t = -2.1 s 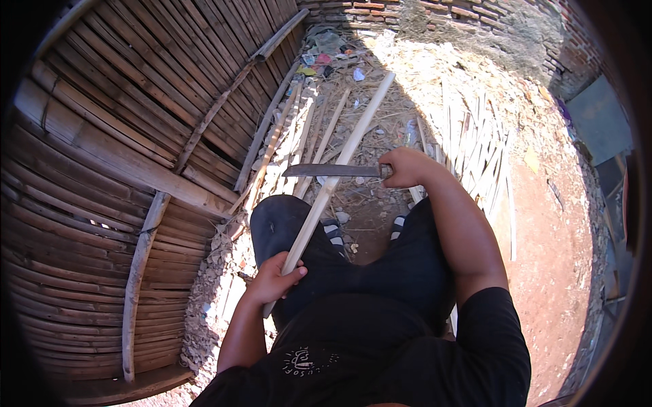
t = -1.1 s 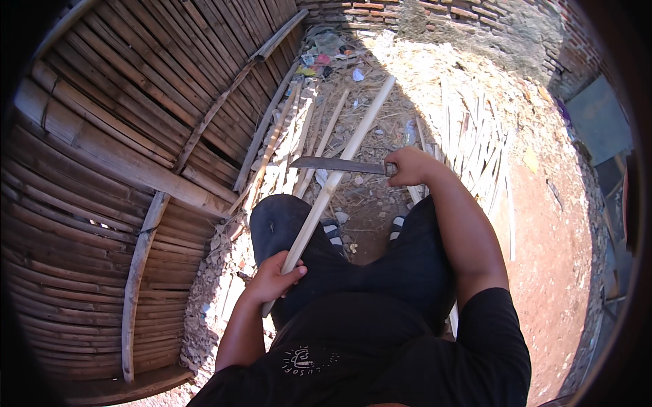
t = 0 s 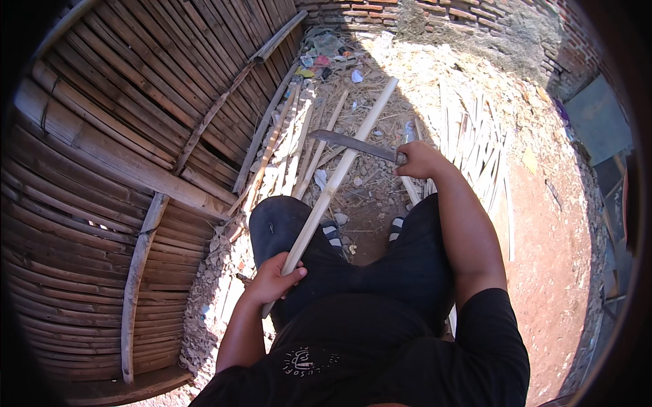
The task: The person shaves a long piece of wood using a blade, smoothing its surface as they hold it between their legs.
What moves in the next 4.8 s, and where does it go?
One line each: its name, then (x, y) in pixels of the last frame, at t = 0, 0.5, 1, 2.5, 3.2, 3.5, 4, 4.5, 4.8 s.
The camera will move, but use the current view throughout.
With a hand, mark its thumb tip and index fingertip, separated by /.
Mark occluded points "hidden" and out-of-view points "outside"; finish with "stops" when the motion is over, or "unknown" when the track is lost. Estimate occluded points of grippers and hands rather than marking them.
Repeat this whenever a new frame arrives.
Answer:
machete with gray blade: (362, 147) (356, 152) (346, 164) (351, 160) stops
right hand: (398, 176)/(398, 155) (394, 179)/(394, 159) (387, 187)/(389, 168) stops

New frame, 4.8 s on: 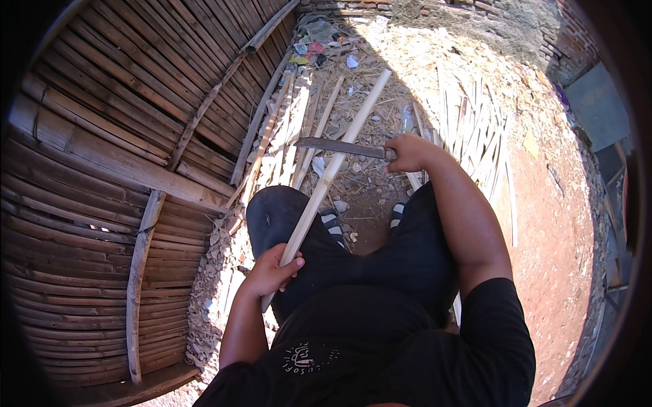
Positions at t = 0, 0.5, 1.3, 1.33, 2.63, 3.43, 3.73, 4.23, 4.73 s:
machete with gray blade: (349, 149) (350, 149) (341, 156) (340, 160) (353, 135) (363, 129) (348, 147) (351, 141) (351, 139)
right hand: (388, 171)/(391, 152) (389, 173)/(389, 150) (390, 175)/(386, 156) (390, 173)/(387, 155) (392, 163)/(393, 143) (396, 159)/(400, 140) (390, 169)/(392, 150) stops

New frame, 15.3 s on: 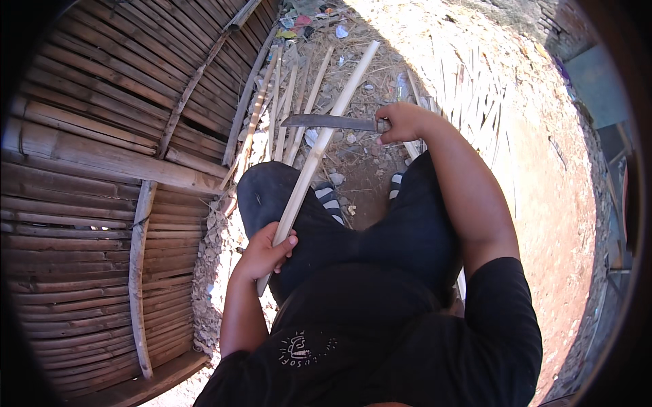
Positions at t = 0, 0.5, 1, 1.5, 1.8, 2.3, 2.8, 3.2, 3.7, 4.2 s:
machete with gray blade: (338, 122) (338, 123) (339, 123) (339, 123) (342, 115) (343, 109) (342, 112) (334, 124) (343, 112) (337, 121)
right hand: (382, 145)/(380, 122) (381, 144)/(379, 120) (381, 144)/(380, 120) (381, 142)/(380, 119) (388, 133)/(387, 113) (391, 130)/(391, 113) (388, 132)/(383, 112) (384, 140)/(380, 121) (388, 133)/(384, 114) (384, 140)/(382, 120)

